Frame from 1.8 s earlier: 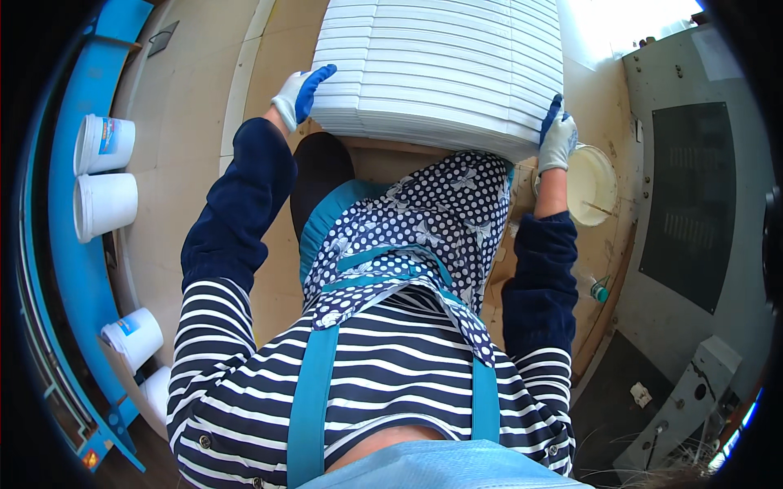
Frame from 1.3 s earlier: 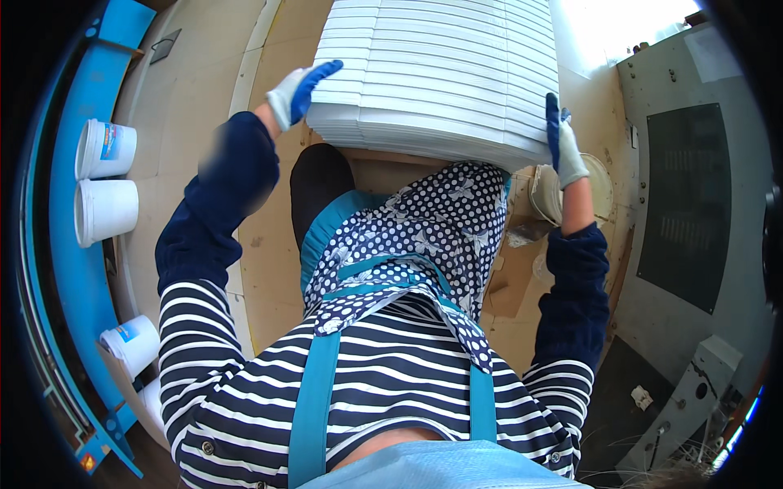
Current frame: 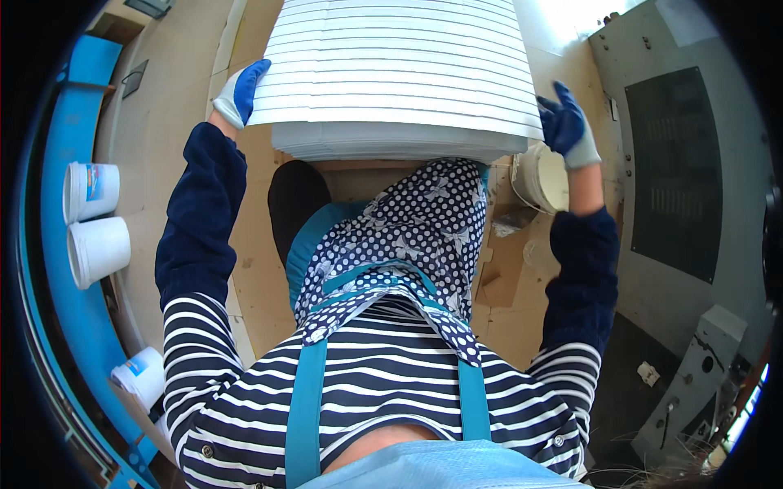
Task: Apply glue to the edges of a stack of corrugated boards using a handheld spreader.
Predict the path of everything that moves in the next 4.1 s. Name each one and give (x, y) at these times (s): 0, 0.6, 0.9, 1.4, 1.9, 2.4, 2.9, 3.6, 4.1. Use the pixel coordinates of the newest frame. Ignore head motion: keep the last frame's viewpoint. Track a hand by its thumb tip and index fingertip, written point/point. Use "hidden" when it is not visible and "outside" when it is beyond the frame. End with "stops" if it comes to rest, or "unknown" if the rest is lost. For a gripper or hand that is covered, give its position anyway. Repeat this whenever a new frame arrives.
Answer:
stack of white corrugated boards: (399, 59) (394, 61) (389, 70) (386, 78) (400, 82) (384, 65) (402, 48) (402, 51) (397, 52)
left hand: (267, 62)/(283, 66) (252, 49)/(258, 59) (265, 60)/(267, 71) (263, 73)/(261, 82) (286, 106)/(274, 120) (261, 49)/(273, 47) (299, 48)/(307, 49) (337, 57)/(343, 57) (309, 66)/(320, 61)
right hand: (556, 86)/(532, 88) (543, 40)/(535, 57) (527, 43)/(521, 61) (523, 57)/(516, 69) (510, 86)/(509, 114) (520, 68)/(523, 86) (523, 84)/(526, 91) (531, 114)/(535, 99) (515, 117)/(521, 100)

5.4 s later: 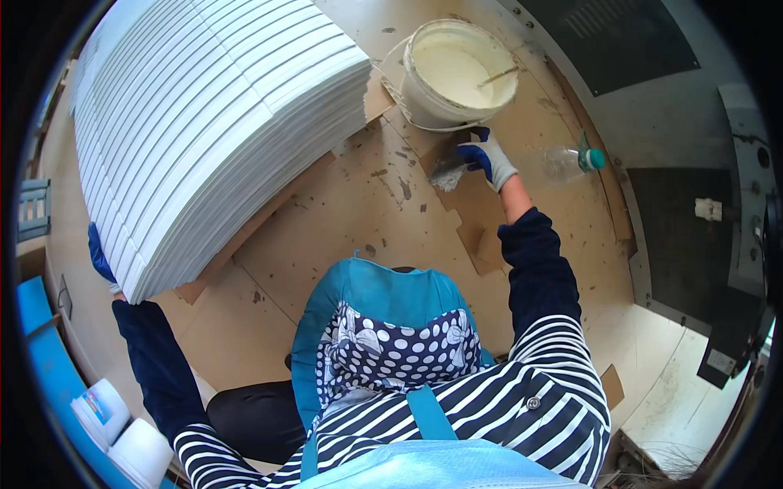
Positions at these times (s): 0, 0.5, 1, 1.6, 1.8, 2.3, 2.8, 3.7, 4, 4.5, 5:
flat dark glue spreader: (455, 156) (447, 174) (459, 123) (445, 28) (455, 47) (453, 62) (452, 66) (466, 46) (472, 41) (448, 51) (426, 76)
left hand: (98, 232)/(112, 209) (81, 244)/(94, 221) (77, 246)/(91, 220) (96, 235)/(107, 214) (95, 228)/(110, 205) (97, 230)/(113, 206) unknown
right hand: (460, 147)/(470, 133) (459, 165)/(463, 152) (520, 146)/(516, 133) (476, 34)/(477, 35) (474, 49)/(479, 49) (472, 61)/(475, 60) (473, 64)/(474, 60) (500, 63)/(496, 59) (525, 78)/(508, 71) (515, 75)/(493, 70) (465, 65)/(464, 62)

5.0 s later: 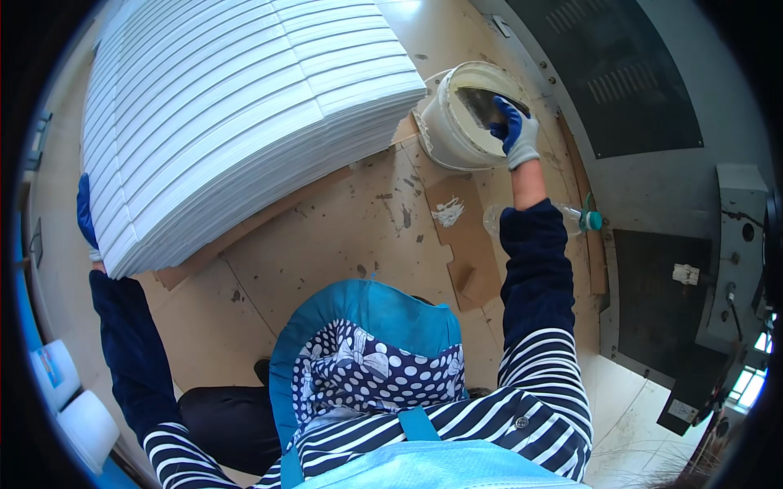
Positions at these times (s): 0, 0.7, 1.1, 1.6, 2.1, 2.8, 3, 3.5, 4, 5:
flat dark glue spreader: (487, 106) (484, 107) (531, 89) (494, 104) (397, 44) (93, 229) (96, 221) (50, 244) (56, 253) (62, 293)
right hand: (504, 101)/(503, 97) (501, 100)/(499, 97) (552, 122)/(541, 111) (509, 117)/(510, 104) (406, 150)/(375, 106) (88, 215)/(92, 218) (97, 211)/(102, 216) (49, 242)/(51, 235) (61, 257)/(60, 248) (67, 298)/(56, 286)

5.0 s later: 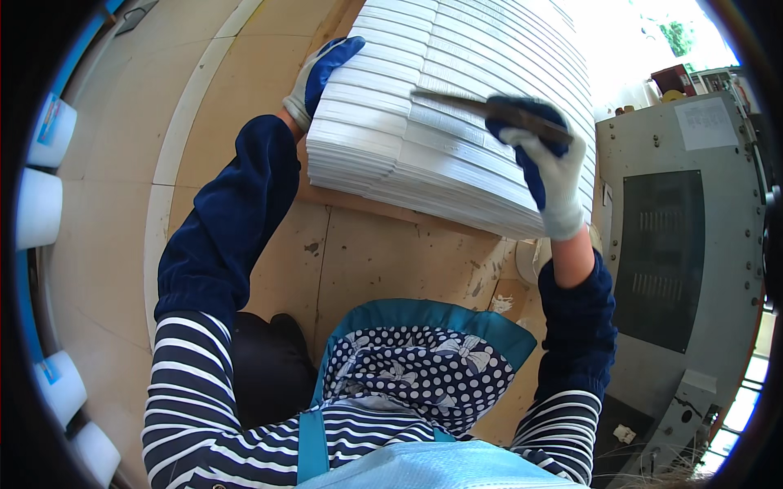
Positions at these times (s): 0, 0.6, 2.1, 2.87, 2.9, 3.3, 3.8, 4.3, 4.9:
flat dark glue spreader: (492, 114) (484, 123) (547, 151) (592, 144) (596, 141) (586, 133) (592, 139) (588, 169) (575, 191)
left hand: (350, 49)/(364, 47) (346, 59)/(356, 48) (358, 54)/(368, 41) (370, 45)/(379, 36) (373, 44)/(384, 37) (360, 45)/(368, 34) (371, 44)/(383, 39) (381, 45)/(395, 42) (374, 48)/(387, 49)
right hand: (514, 133)/(507, 110) (503, 147)/(498, 123) (568, 162)/(566, 146) (604, 167)/(600, 148) (608, 163)/(604, 147) (601, 149)/(597, 137) (607, 156)/(603, 141) (604, 174)/(600, 158) (591, 199)/(590, 183)

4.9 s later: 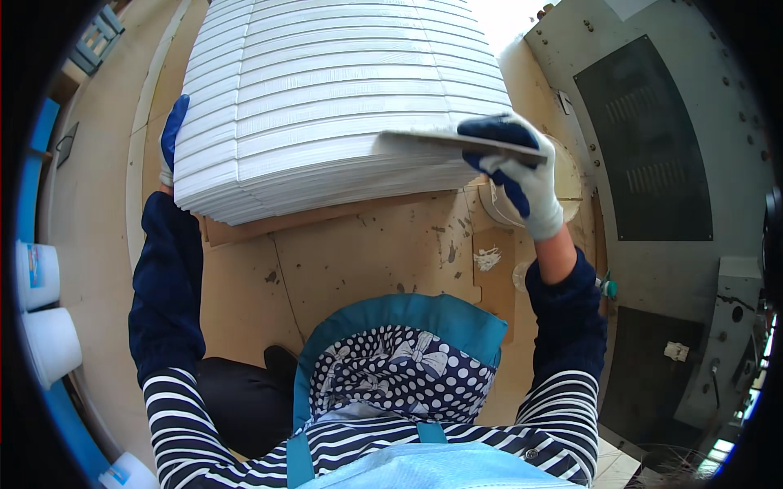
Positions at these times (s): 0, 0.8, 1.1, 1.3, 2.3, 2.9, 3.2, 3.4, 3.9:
flat dark glue spreader: (460, 145) (422, 94) (389, 163) (410, 168) (277, 272) (233, 147) (225, 138) (244, 249) (279, 253)
left hand: (180, 110)/(200, 96) (183, 118)/(196, 104) (180, 130)/(187, 113) (180, 126)/(187, 108) (169, 136)/(178, 117) (168, 134)/(177, 117) (170, 134)/(179, 118) (170, 137)/(178, 118) (173, 126)/(184, 107)
right hand: (493, 145)/(479, 123) (443, 115)/(439, 91) (422, 175)/(409, 147) (440, 188)/(423, 160) (322, 261)/(301, 240) (257, 165)/(243, 133) (246, 150)/(234, 128) (275, 249)/(252, 235) (330, 248)/(311, 229)

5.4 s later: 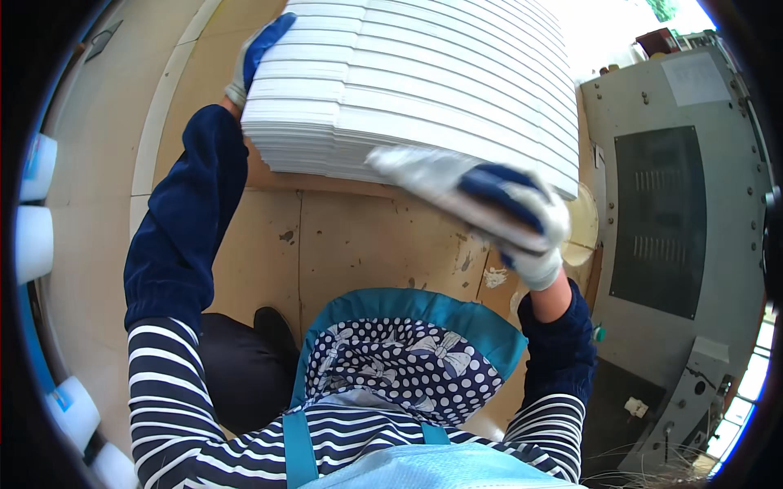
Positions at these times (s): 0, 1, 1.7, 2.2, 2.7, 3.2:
flat dark glue spreader: (450, 186) (581, 109) (578, 161) (549, 275) (536, 262) (534, 255)
left hand: (283, 37)/(295, 21) (319, 14)/(337, 18) (329, 24)/(342, 21) (386, 49)/(379, 31) (337, 28)/(339, 13) (331, 5)/(342, 4)
right hand: (501, 191)/(492, 162) (587, 137)/(591, 121) (585, 187)/(589, 166) (556, 280)/(555, 271) (555, 260)/(552, 262) (558, 256)/(557, 252)

